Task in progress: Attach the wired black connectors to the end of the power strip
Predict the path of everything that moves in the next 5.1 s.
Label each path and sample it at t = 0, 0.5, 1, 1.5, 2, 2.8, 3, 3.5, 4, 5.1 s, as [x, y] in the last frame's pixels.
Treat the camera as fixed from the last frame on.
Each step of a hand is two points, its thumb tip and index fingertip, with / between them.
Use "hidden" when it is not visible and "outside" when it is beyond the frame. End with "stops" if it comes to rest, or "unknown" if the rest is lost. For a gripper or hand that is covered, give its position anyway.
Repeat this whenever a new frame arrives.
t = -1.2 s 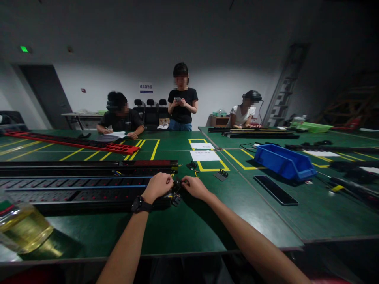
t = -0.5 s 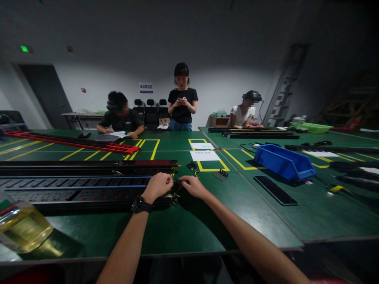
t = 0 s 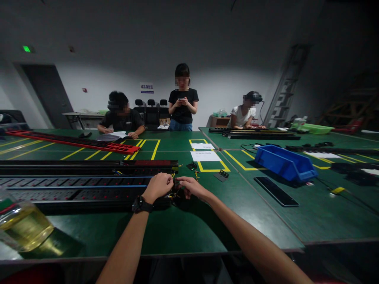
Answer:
left hand: [171, 180]/[170, 185] [171, 179]/[170, 184] [171, 179]/[170, 185] [171, 179]/[170, 185] [170, 179]/[170, 185] [172, 177]/[172, 181] [178, 177]/[176, 178] [178, 180]/[178, 181] [165, 170]/[167, 171] [168, 171]/[170, 172]
right hand: [180, 184]/[174, 180] [184, 176]/[180, 174] [201, 173]/[200, 173] [193, 176]/[193, 179] [192, 183]/[191, 180] [190, 181]/[189, 182] [184, 177]/[185, 179] [179, 178]/[182, 180] [179, 173]/[179, 179] [177, 177]/[177, 183]

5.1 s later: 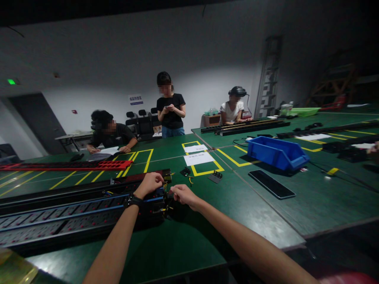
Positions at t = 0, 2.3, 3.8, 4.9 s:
right hand: [169, 188]/[170, 195] [164, 198]/[159, 191] [216, 172]/[216, 168] [208, 173]/[207, 172]

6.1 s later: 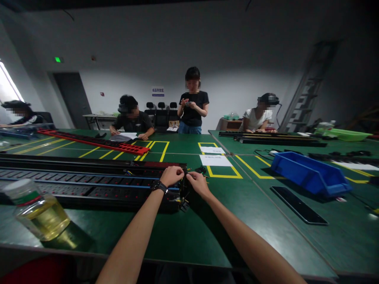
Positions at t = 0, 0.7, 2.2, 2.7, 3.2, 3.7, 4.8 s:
right hand: [187, 174]/[185, 175] [191, 179]/[183, 172] [189, 184]/[181, 172] [199, 173]/[196, 170] [202, 177]/[198, 175] [190, 169]/[189, 170] [192, 169]/[192, 170]

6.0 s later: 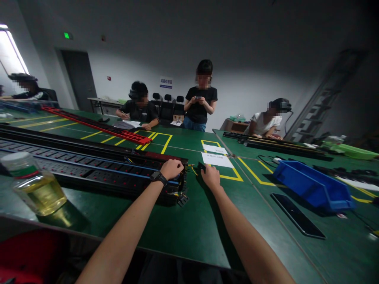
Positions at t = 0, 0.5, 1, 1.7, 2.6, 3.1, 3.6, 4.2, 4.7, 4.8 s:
black connector with yellow wire: [200, 167] [195, 165] [191, 166] stops
black connector with metal plate: [183, 200] [183, 200] [183, 200] [183, 200] [183, 200] [183, 200] [185, 194] [190, 191] [217, 176] [222, 174]
left hand: [181, 165]/[181, 170] [181, 166]/[181, 171] [181, 165]/[181, 170] [181, 165]/[180, 170] [181, 158]/[180, 165] [175, 203]/[169, 217] [173, 210]/[168, 223] stops
right hand: [202, 170]/[202, 168] [197, 166]/[196, 165] [192, 166]/[191, 165] [191, 169]/[191, 167] [192, 182]/[190, 182] [189, 185]/[185, 184] [189, 192]/[183, 187] [185, 192]/[184, 192] [218, 172]/[217, 175] [223, 171]/[221, 174]

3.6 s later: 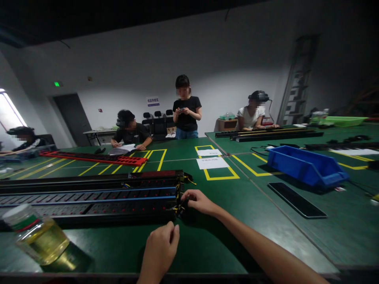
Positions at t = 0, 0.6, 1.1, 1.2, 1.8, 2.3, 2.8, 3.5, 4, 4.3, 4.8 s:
black connector with metal plate: [183, 207] [186, 203] [213, 180] [217, 178] [214, 179] [214, 177] [211, 179] stops
right hand: [190, 203]/[182, 200] [183, 205]/[183, 205] [214, 176]/[214, 179] [220, 174]/[218, 177] [218, 176]/[216, 176] [215, 179]/[214, 173] [215, 177]/[213, 175] [196, 184]/[194, 183] [187, 209]/[177, 209] [184, 209]/[176, 210] [182, 209]/[176, 210]

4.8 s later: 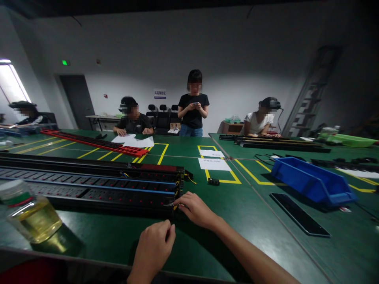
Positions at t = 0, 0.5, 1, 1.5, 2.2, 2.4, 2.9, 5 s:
right hand: [180, 206]/[173, 206] [177, 205]/[171, 203] [218, 177]/[216, 173] [218, 177]/[216, 176] [217, 180]/[214, 180] [216, 183]/[213, 181] [217, 184]/[213, 181] [219, 175]/[220, 174]

